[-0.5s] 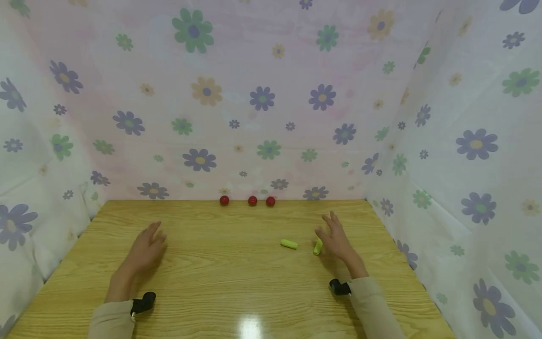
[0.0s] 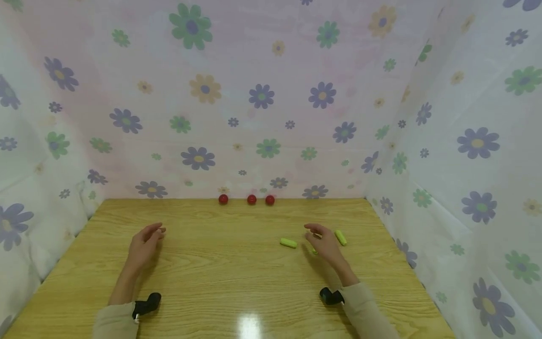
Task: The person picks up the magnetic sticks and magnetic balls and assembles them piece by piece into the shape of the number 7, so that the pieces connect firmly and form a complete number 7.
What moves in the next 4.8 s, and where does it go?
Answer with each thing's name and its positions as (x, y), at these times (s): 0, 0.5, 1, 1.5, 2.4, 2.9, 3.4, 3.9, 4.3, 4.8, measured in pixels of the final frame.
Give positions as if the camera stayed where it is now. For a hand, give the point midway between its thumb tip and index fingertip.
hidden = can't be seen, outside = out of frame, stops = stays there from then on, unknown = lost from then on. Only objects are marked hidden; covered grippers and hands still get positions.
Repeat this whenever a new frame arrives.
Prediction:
short yellow-green magnetic stick: (289, 243) (289, 243) (289, 243) (286, 240) (279, 237) (276, 234) (271, 230) (268, 227) stops
left hand: (164, 228) (174, 229) (182, 226) (191, 222) (203, 219) (204, 216) (209, 213) (218, 208) (221, 204) (226, 199)
right hand: (311, 231) (299, 242) (297, 244) (292, 243) (285, 239) (282, 236) (278, 231) (274, 227) stops

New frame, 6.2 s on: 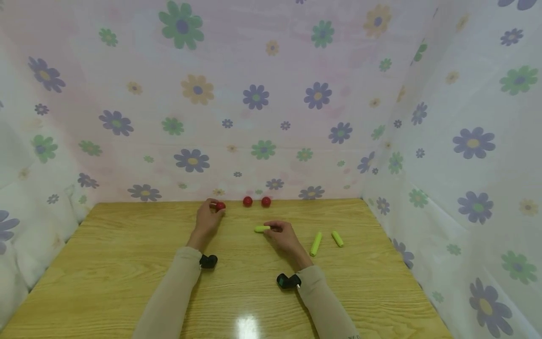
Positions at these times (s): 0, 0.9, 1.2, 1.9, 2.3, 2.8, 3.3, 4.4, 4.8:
short yellow-green magnetic stick: (263, 228) (261, 229) (257, 228) (252, 226) stops
red magnetic ball: (221, 206) (225, 213) (231, 219) (236, 225) stops
left hand: (227, 207) (230, 215) (237, 220) (241, 226) stops
right hand: (270, 230) (267, 230) (265, 230) (259, 228) (258, 226) (258, 227) (258, 226) (264, 222) (268, 221)

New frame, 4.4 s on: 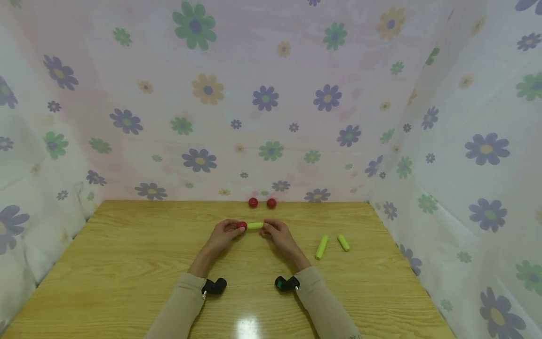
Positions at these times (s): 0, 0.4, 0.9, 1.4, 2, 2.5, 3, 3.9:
right hand: (269, 224) (273, 223) (278, 219) (280, 217) (280, 214) (282, 207) (276, 203) (275, 204)

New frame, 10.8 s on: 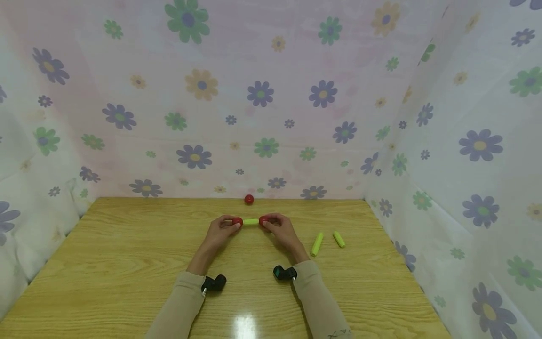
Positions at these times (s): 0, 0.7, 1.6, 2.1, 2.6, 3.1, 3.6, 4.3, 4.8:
long yellow-green magnetic stick: (318, 244) (318, 244) (318, 244) (318, 244) (318, 244) (315, 244) (313, 243) (306, 246) (297, 249)
right hand: (268, 222) (272, 223) (289, 219) (309, 220) (325, 225) (325, 234) (321, 238) (312, 242) (304, 245)

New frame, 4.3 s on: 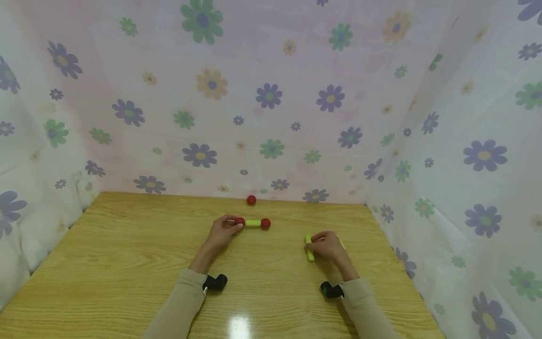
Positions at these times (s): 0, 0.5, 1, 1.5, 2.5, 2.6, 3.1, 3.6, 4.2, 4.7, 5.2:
long yellow-green magnetic stick: (309, 248) (300, 251) (298, 252) (284, 256) (267, 250) (265, 248) (263, 244) stops
right hand: (314, 245) (305, 247) (302, 247) (289, 251) (272, 245) (271, 244) stops

